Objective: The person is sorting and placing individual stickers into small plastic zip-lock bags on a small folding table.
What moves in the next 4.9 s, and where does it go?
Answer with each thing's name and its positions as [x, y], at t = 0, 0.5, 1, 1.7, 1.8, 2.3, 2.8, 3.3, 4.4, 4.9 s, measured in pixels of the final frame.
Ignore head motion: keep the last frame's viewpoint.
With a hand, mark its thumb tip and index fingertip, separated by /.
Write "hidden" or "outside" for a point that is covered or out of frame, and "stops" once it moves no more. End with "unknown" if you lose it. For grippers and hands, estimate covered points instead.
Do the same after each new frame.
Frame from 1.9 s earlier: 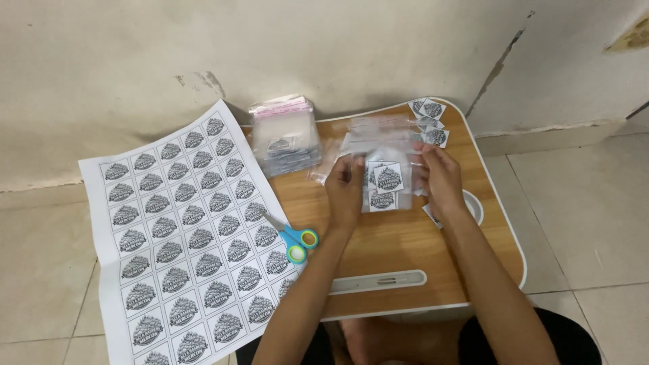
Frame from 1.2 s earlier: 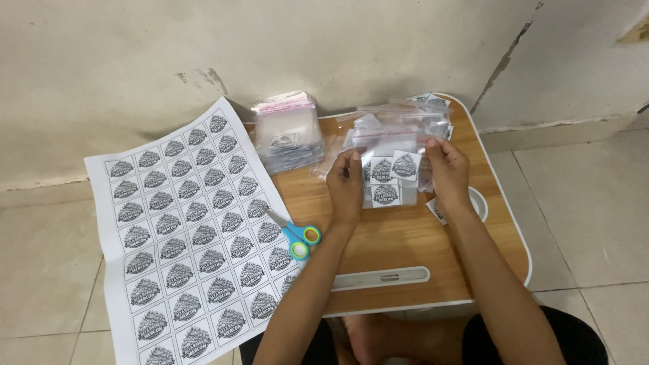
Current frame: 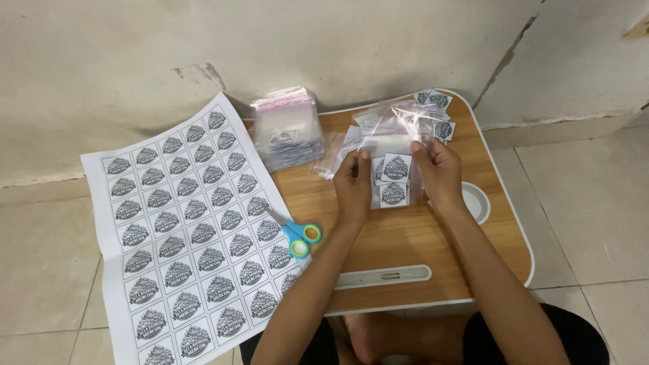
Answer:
small bunch of clear zip-lock bags with stickers: [399, 148] [418, 137] [462, 126] [459, 124] [442, 132] [396, 153] [400, 156] [397, 159] [403, 139] [368, 108]
thicker bunch of clear zip-lock bags with stickers: [390, 172] [390, 169] [394, 175] [390, 191] stops
left hand: [366, 155]/[373, 154] [359, 152]/[368, 148] [369, 156]/[374, 148] [350, 149]/[356, 133] [351, 150]/[359, 133] [379, 158]/[382, 144] [394, 163]/[379, 137] [398, 166]/[360, 124] [379, 158]/[380, 153] [344, 130]/[345, 129]
right hand: [418, 147]/[413, 149] [435, 139]/[426, 140] [479, 131]/[472, 126] [476, 128]/[479, 133] [458, 132]/[459, 132] [414, 151]/[421, 131] [412, 150]/[421, 128] [404, 155]/[412, 132] [426, 144]/[425, 137] [454, 138]/[452, 126]

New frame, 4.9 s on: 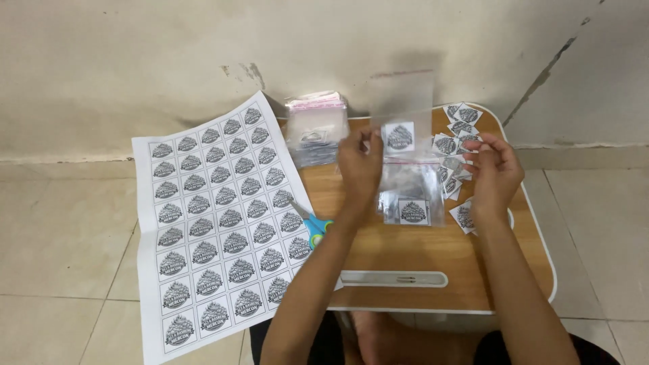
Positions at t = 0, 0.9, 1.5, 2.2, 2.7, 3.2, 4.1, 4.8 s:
small bunch of clear zip-lock bags with stickers: [402, 115] [319, 123] stops
thicker bunch of clear zip-lock bags with stickers: [411, 193] [411, 193] [411, 193] [421, 184] [434, 158] [428, 166] [417, 147] [430, 159]
left hand: [376, 134]/[377, 134] [294, 134]/[289, 131] [357, 173]/[359, 181] [382, 179]/[383, 189] [398, 168]/[381, 170] [414, 167]/[412, 165] [397, 162]/[399, 154] [407, 168]/[416, 160]
right hand: [485, 150]/[484, 139] [484, 153]/[486, 139] [464, 159]/[451, 191] [440, 188]/[443, 192] [444, 172]/[447, 172] [446, 175]/[447, 173] [463, 155]/[450, 153] [446, 158]/[450, 163]

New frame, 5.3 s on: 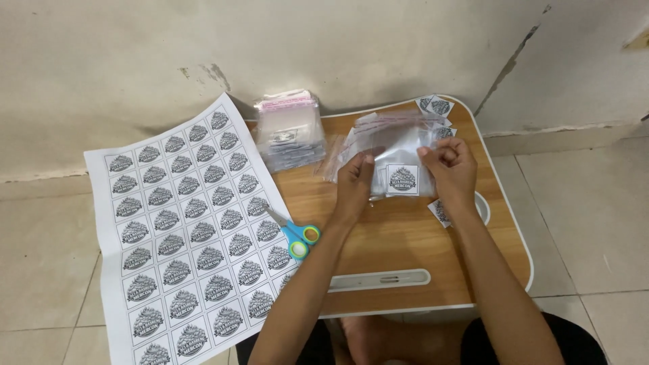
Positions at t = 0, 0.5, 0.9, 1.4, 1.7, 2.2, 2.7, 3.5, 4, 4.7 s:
thicker bunch of clear zip-lock bags with stickers: [398, 158] [375, 145] [393, 156] [397, 155] [392, 154] [389, 150] [396, 156] stops
left hand: [369, 158]/[382, 149] [344, 152]/[356, 156] [365, 160]/[376, 154] [373, 159]/[382, 158] [364, 159]/[370, 150] [355, 155]/[358, 149] [372, 158]/[372, 154] [348, 150]/[358, 147] [364, 155]/[369, 154] [369, 158]/[377, 154]
right hand: [423, 150]/[430, 148] [489, 143]/[486, 136] [434, 148]/[429, 147] [432, 147]/[427, 144] [448, 143]/[439, 151] [477, 143]/[474, 136] [415, 151]/[417, 149] [448, 145]/[440, 154] [427, 151]/[422, 150] [417, 152]/[411, 149]

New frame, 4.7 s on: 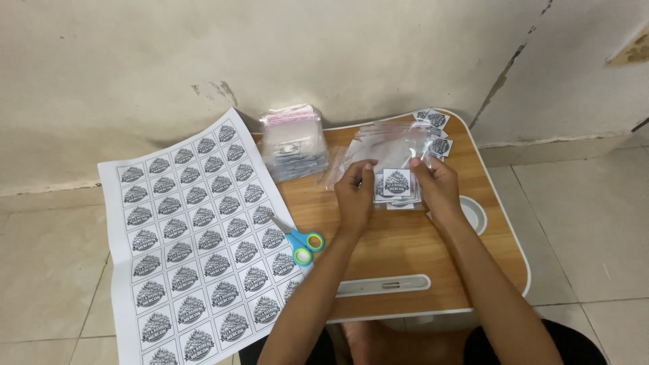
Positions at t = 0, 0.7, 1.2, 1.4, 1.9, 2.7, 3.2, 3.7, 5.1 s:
left hand: [369, 169]/[377, 165] [347, 161]/[354, 160] [332, 165]/[340, 169] [345, 163]/[352, 169] [370, 174]/[374, 176] [375, 176]/[378, 178] [372, 182]/[378, 174] [378, 181]/[379, 181] [368, 169]/[368, 168]
right hand: [415, 163]/[409, 160] [436, 157]/[430, 157] [438, 164]/[434, 162] [431, 164]/[427, 160] [421, 174]/[421, 164] [421, 176]/[421, 167] [418, 173]/[418, 165] [420, 174]/[418, 167] [422, 163]/[416, 163]

